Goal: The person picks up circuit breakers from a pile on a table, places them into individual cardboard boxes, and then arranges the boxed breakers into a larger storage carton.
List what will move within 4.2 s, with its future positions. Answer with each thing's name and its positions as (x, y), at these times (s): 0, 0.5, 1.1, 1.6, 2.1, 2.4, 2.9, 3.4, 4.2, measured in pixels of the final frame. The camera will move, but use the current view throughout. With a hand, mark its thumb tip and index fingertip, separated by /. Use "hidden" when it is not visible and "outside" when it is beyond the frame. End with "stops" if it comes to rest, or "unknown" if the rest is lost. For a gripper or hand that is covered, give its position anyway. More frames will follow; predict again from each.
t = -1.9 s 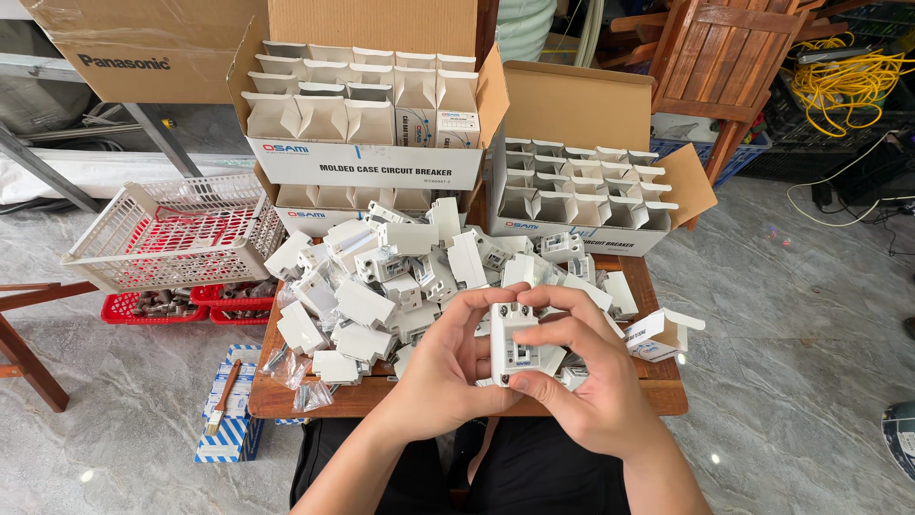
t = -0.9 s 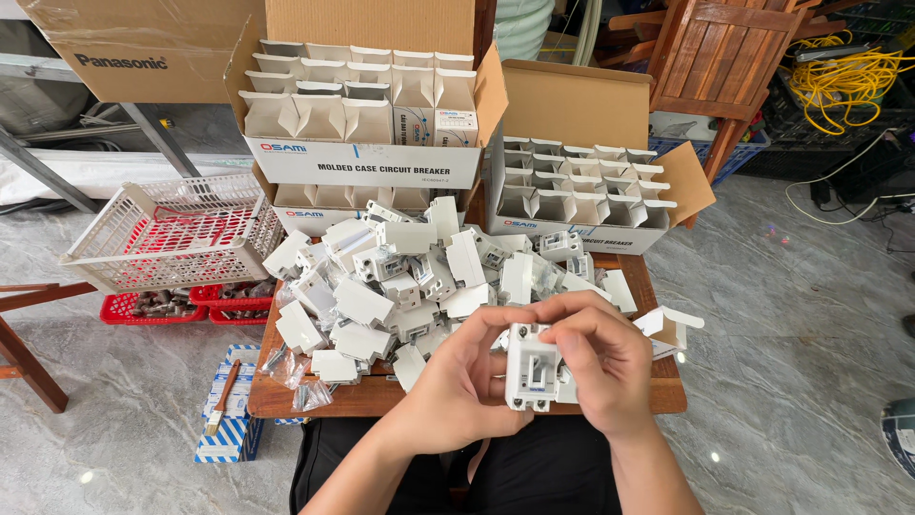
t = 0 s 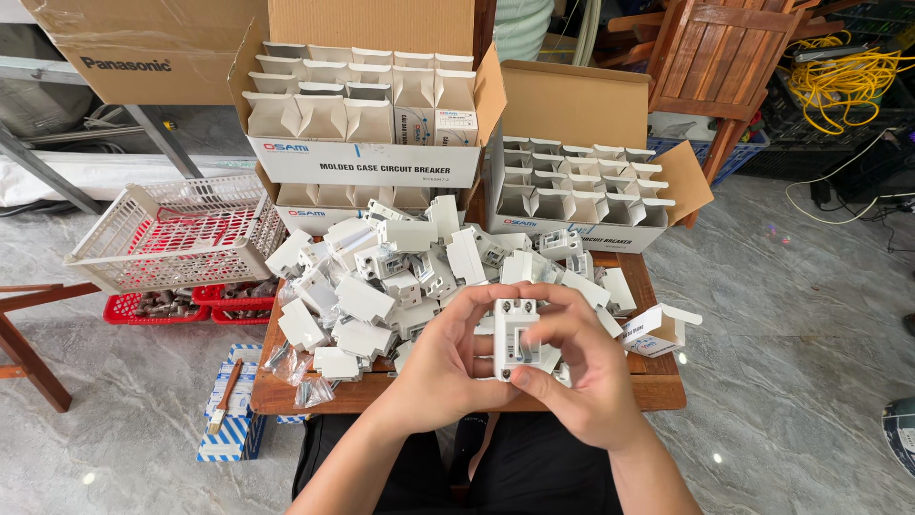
white circuit breaker: (518, 339) (532, 361) (584, 345) (709, 357) (691, 330) (699, 328) (709, 323) (709, 333) (680, 337)
small white cardboard box: (656, 332) (656, 332) (656, 332) (673, 321) (653, 340) (654, 339) (668, 341) stops
left hand: (520, 388)/(519, 302) (527, 406)/(539, 319) (559, 377)/(593, 298) (656, 346)/(670, 325) (633, 342)/(664, 317) (646, 346)/(670, 316) (652, 349)/(664, 320) (655, 351)/(661, 320) (660, 356)/(662, 326)
right hand: (514, 372)/(526, 347) (552, 326)/(542, 344) (591, 370)/(591, 304) (703, 370)/(718, 344) (678, 344)/(698, 318) (689, 340)/(709, 319) (697, 333)/(723, 317) (690, 352)/(714, 325) (693, 361)/(693, 360)

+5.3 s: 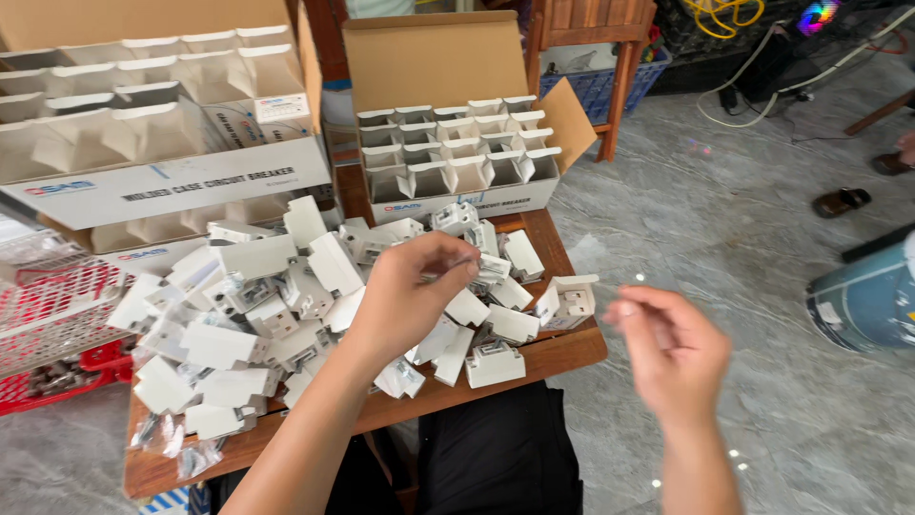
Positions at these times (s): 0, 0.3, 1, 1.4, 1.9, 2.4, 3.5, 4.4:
small white cardboard box: (566, 303) (566, 303) (566, 303) (566, 303) (566, 303) (582, 299) (575, 293) (587, 300)
small clear bag of screws: (470, 265) (536, 319) (532, 366) (535, 353) (561, 360) (571, 297) hidden hidden
left hand: (471, 271)/(475, 258) (528, 319)/(531, 309) (528, 369)/(534, 362) (534, 369)/(528, 338) (556, 363)/(560, 355) (561, 296)/(559, 279) (551, 297)/(554, 281) (564, 317)/(567, 304)
right hand: (623, 308)/(621, 291) (542, 342)/(545, 307) (540, 372)/(539, 369) (542, 367)/(546, 350) (567, 371)/(566, 354) (585, 305)/(579, 302) (575, 297)/(569, 296) (605, 303)/(610, 292)

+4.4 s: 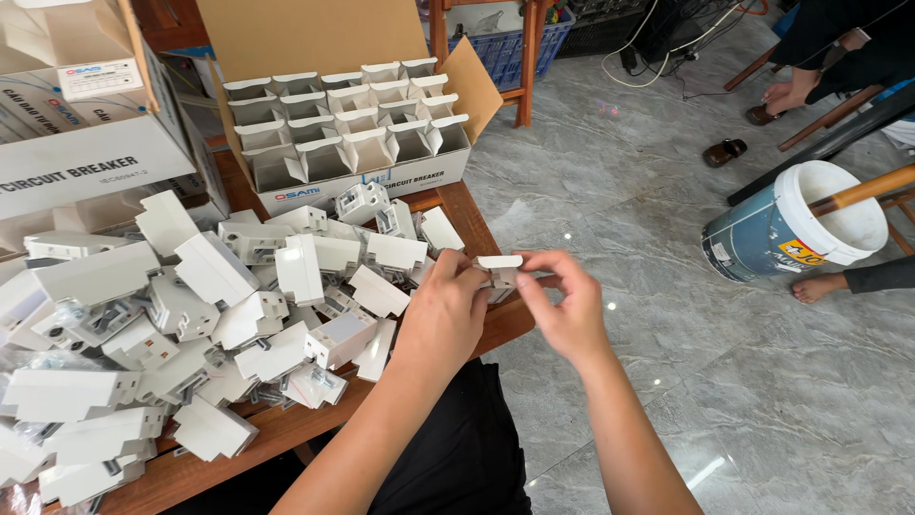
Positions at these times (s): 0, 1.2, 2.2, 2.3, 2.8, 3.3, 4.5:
small white cardboard box: (497, 278) (488, 280) (200, 147) (82, 101) outside (48, 74) (122, 108)
left hand: (479, 296)/(481, 283) (477, 287)/(479, 288) (149, 204)/(102, 131) outside outside outside outside
right hand: (517, 277)/(522, 265) (504, 281)/(500, 276) (185, 198)/(141, 132) (72, 138)/(9, 55) outside (5, 77)/outside (28, 51)/outside

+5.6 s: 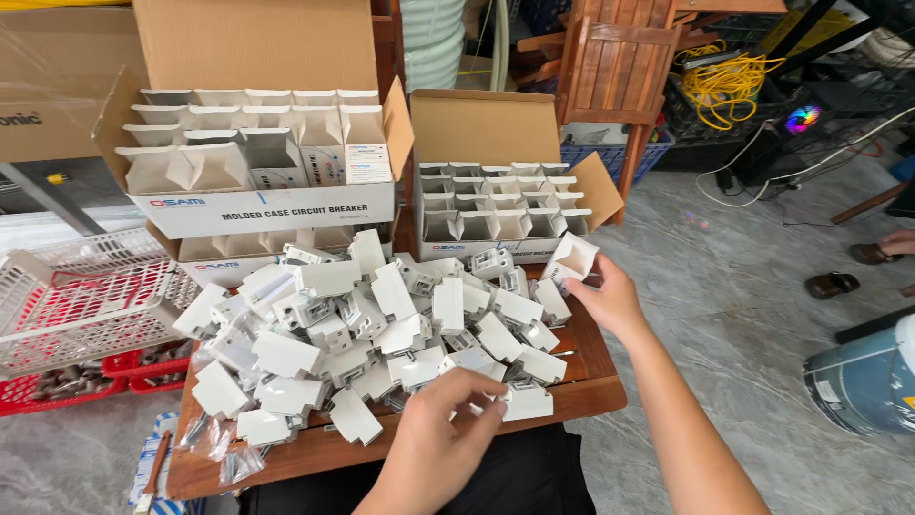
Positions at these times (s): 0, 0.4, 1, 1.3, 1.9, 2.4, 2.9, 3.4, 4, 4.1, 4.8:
white circuit breaker: (448, 305) (448, 305) (447, 303) (458, 335) (467, 334) (455, 345) (463, 331) (466, 356) (461, 343) (464, 345) (469, 357)
left hand: (499, 407)/(507, 396) (478, 381)/(483, 373) (443, 385)/(448, 379) (439, 366)/(443, 340) (455, 358)/(451, 320) (456, 373)/(447, 324) (442, 365)/(428, 299) (442, 381)/(455, 328) (446, 376)/(434, 307) (448, 383)/(444, 317) (464, 414)/(451, 330)
right hand: (569, 281)/(577, 260) (560, 309)/(572, 297) (436, 338)/(443, 271) (449, 376)/(453, 299) (462, 383)/(462, 316) (482, 355)/(461, 310) (460, 372)/(471, 299) (473, 371)/(458, 322) (480, 365)/(462, 321) (478, 369)/(465, 325) (482, 377)/(464, 316)

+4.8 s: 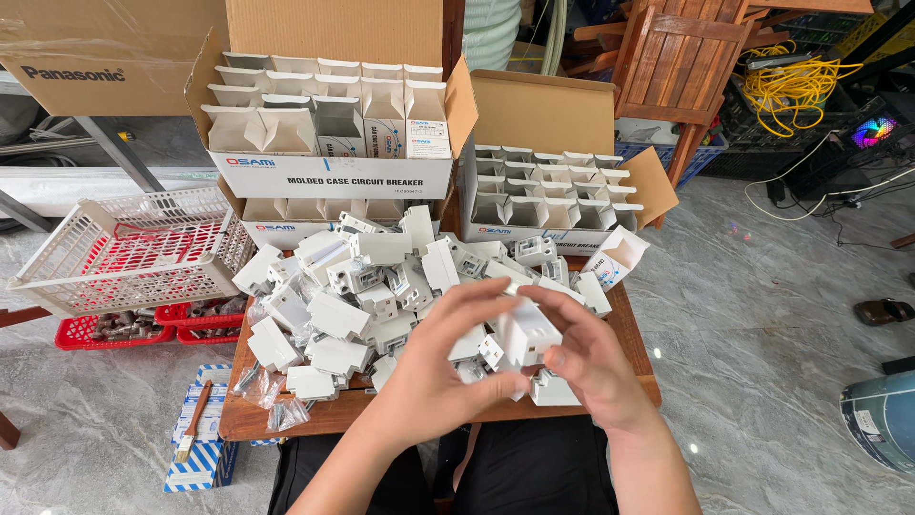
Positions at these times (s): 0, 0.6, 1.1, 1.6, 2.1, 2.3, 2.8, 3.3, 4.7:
white circuit breaker: (526, 333) (516, 319) (515, 296) (512, 303) (497, 293) (502, 289) (485, 280) (480, 288) (500, 300)
left hand: (526, 383)/(518, 302) (511, 346)/(505, 294) (485, 299)/(489, 275) (482, 301)/(491, 283) (484, 295)/(496, 276) (481, 288)/(497, 269) (480, 286)/(481, 286) (453, 270)/(473, 257) (474, 272)/(499, 265)
right hand: (542, 352)/(522, 294) (513, 354)/(511, 312) (511, 319)/(527, 273) (490, 325)/(514, 274) (496, 316)/(524, 277) (508, 311)/(530, 270) (489, 306)/(516, 260) (470, 326)/(496, 280) (533, 266)/(526, 250)

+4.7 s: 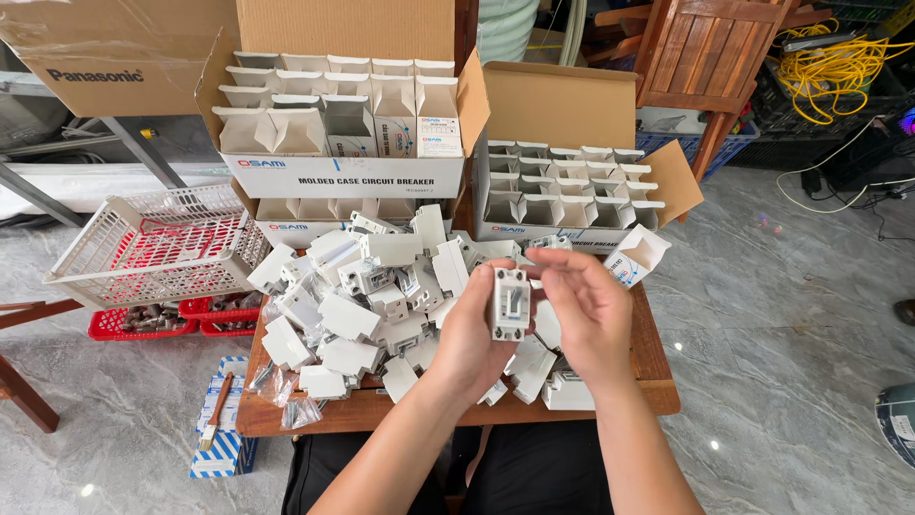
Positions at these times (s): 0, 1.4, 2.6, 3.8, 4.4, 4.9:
small white cardboard box: (635, 256) (653, 259) (655, 251) (687, 251) stops
white circuit breaker: (510, 305) (669, 241) hidden hidden hidden hidden
small clear bag of screws: hidden hidden hidden (643, 275) (661, 275) (674, 242)
left hand: (483, 275)/(510, 269) (621, 250)/(630, 231) (625, 240)/(636, 226) (637, 263)/(639, 264) (657, 268)/(668, 260) (669, 242)/(671, 227)
right hand: (543, 272)/(536, 255) (671, 243)/(689, 240) (644, 274)/(648, 266) (651, 287)/(654, 268) (665, 273)/(670, 265) (672, 247)/(683, 236)

